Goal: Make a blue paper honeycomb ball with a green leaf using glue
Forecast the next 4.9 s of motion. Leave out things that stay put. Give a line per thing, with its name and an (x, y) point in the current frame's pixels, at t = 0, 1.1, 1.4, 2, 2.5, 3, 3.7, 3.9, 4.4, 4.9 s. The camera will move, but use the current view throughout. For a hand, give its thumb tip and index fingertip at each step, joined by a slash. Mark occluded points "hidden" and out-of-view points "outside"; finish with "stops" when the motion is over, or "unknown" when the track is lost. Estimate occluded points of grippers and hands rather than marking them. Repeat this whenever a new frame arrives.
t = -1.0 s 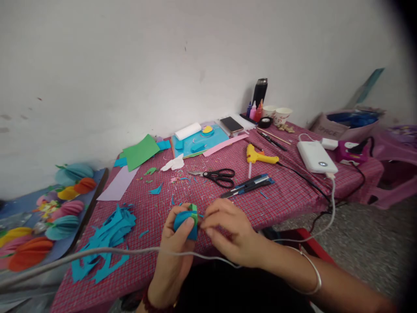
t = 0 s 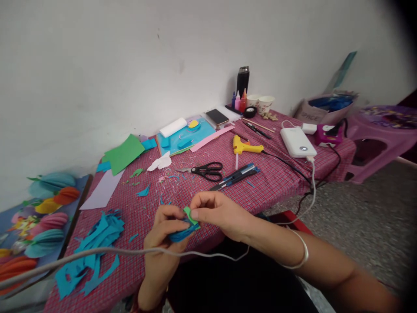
blue paper honeycomb ball with green leaf: (184, 230) (187, 238) (175, 222) (166, 229) (171, 223) (187, 206) (182, 214) (182, 215) (183, 220) (186, 222)
small green paper strip: (187, 211) hidden hidden (175, 219) (178, 211) (182, 207) (187, 201) (189, 202) (193, 228) (195, 230)
left hand: (192, 229)/(190, 228) (190, 236)/(197, 234) (187, 223)/(181, 214) (146, 216)/(179, 203) (158, 207)/(185, 221) (192, 218)/(182, 190) (187, 217)/(178, 202) (186, 217)/(178, 200) (194, 227)/(187, 207) (195, 229)/(188, 212)
right hand: (186, 216)/(194, 216) (212, 180)/(205, 176) (215, 177)/(209, 171) (190, 218)/(179, 210) (179, 214)/(184, 217) (188, 196)/(195, 197) (184, 206)/(192, 205) (185, 211)/(193, 209) (195, 223)/(188, 217) (202, 219)/(181, 212)

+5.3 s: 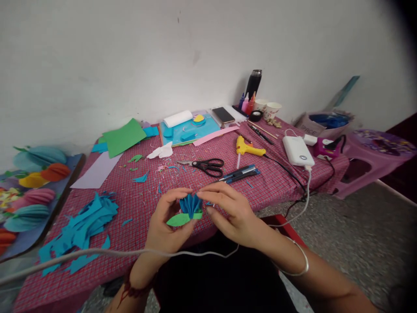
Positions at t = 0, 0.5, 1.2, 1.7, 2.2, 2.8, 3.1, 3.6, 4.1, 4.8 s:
blue paper honeycomb ball with green leaf: (190, 206) (193, 206) (204, 213) (201, 207) (200, 210) (204, 211) (204, 214) (201, 212) (198, 210) (205, 223)
small green paper strip: (197, 216) (199, 216) (208, 224) (208, 219) (208, 218) (206, 224) (206, 227) (204, 220) (203, 216) (208, 207)
left hand: (196, 215)/(189, 197) (192, 213)/(190, 196) (199, 218)/(204, 204) (194, 216)/(199, 204) (197, 214)/(200, 194) (200, 222)/(202, 217) (202, 223)/(201, 220) (202, 219)/(201, 217) (203, 217)/(200, 213) (206, 221)/(201, 211)
right hand: (210, 208)/(195, 196) (217, 212)/(205, 204) (219, 213)/(204, 203) (220, 217)/(212, 195) (216, 215)/(207, 215) (224, 214)/(215, 220) (221, 214)/(215, 216) (218, 220)/(215, 213) (210, 223)/(215, 224) (211, 205)/(213, 202)

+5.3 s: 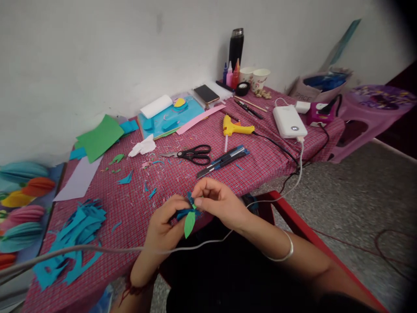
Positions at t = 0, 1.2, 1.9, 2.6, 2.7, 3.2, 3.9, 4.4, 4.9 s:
blue paper honeycomb ball with green leaf: (186, 210) (190, 209) (190, 209) (186, 207) (186, 210) (166, 211) (139, 196) (155, 198) (159, 201)
small green paper strip: (195, 206) (198, 209) (199, 211) (202, 206) (205, 196) (198, 151) hidden hidden hidden
left hand: (191, 215)/(194, 215) (188, 214)/(194, 212) (187, 219)/(197, 217) (186, 217)/(194, 218) (186, 213)/(187, 213) (178, 206)/(172, 205) (150, 188)/(149, 189) (167, 193)/(170, 191) (172, 198)/(175, 200)
right hand: (192, 203)/(195, 198) (197, 204)/(200, 199) (197, 205)/(200, 201) (201, 201)/(203, 195) (202, 188)/(204, 186) (200, 148)/(197, 148) (198, 137)/(193, 137) (165, 189)/(160, 181) (161, 182)/(170, 186)

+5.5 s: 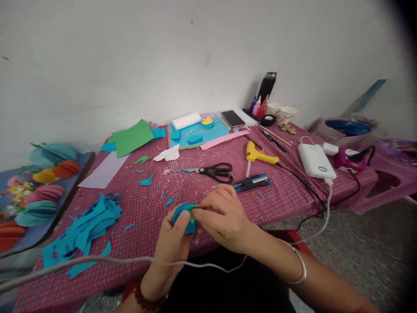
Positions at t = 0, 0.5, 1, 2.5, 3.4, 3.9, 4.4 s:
blue paper honeycomb ball with green leaf: (185, 217) (179, 212) (172, 211) (173, 212) (180, 212) (186, 215) (185, 212)
black-handled scissors: (212, 171) (211, 172) (210, 169) (213, 216) (219, 221) (221, 213) (223, 220)
left hand: (189, 210)/(195, 218) (193, 207)/(186, 194) (187, 211)/(178, 200) (187, 212)/(184, 211) (195, 215)/(191, 211) (197, 212)/(191, 205) (197, 216)/(193, 211)
right hand: (199, 213)/(195, 218) (225, 176)/(217, 169) (217, 174)/(213, 165) (224, 238)/(202, 204) (231, 227)/(207, 205) (231, 223)/(212, 206) (234, 243)/(210, 207)

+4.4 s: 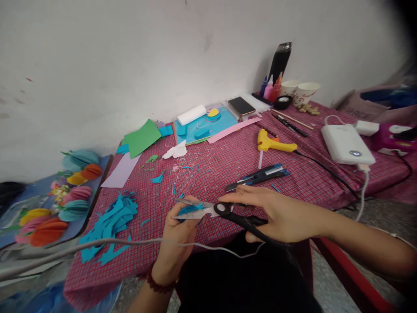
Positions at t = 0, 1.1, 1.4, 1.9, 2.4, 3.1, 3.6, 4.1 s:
blue paper honeycomb ball with green leaf: (191, 210) (188, 214) (187, 213) (181, 216) (183, 208) (190, 190) (193, 181) (197, 179)
black-handled scissors: (233, 216) (239, 202) (239, 195) (216, 182) (197, 180) (200, 175) stops
small green paper strip: hidden hidden hidden hidden hidden (219, 166) (218, 172) (216, 152)
left hand: (204, 213)/(199, 208) (202, 216)/(198, 213) (199, 214)/(190, 212) (183, 206)/(183, 207) (166, 190)/(186, 194) unknown
right hand: (244, 241)/(217, 204) (252, 234)/(223, 197) (247, 207)/(230, 185) (225, 188)/(210, 172) (202, 186)/(195, 177) (221, 194)/(224, 194) (221, 171)/(215, 173) (214, 149)/(215, 151)

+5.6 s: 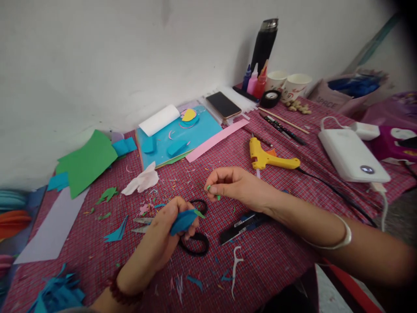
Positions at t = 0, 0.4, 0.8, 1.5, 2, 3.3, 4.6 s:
blue paper honeycomb ball with green leaf: (184, 222) (190, 221) (194, 217) (177, 207) (178, 210) (189, 227) (174, 210)
yellow hot glue gun: (269, 159) (269, 159) (269, 159) (262, 153) (282, 142) (243, 206) hidden
small green paper strip: (214, 192) (208, 204) (203, 207) (212, 199) stops
left hand: (178, 201)/(184, 216) (202, 224)/(194, 207) (198, 215)/(200, 218) (191, 208)/(187, 202) (189, 204)/(192, 201) (193, 215)/(205, 231) (182, 210)/(185, 216)
right hand: (207, 191)/(210, 191) (209, 204)/(207, 202) (208, 205)/(208, 208) (258, 155)/(248, 151) (274, 157)/(276, 135) (234, 226)/(226, 199) unknown

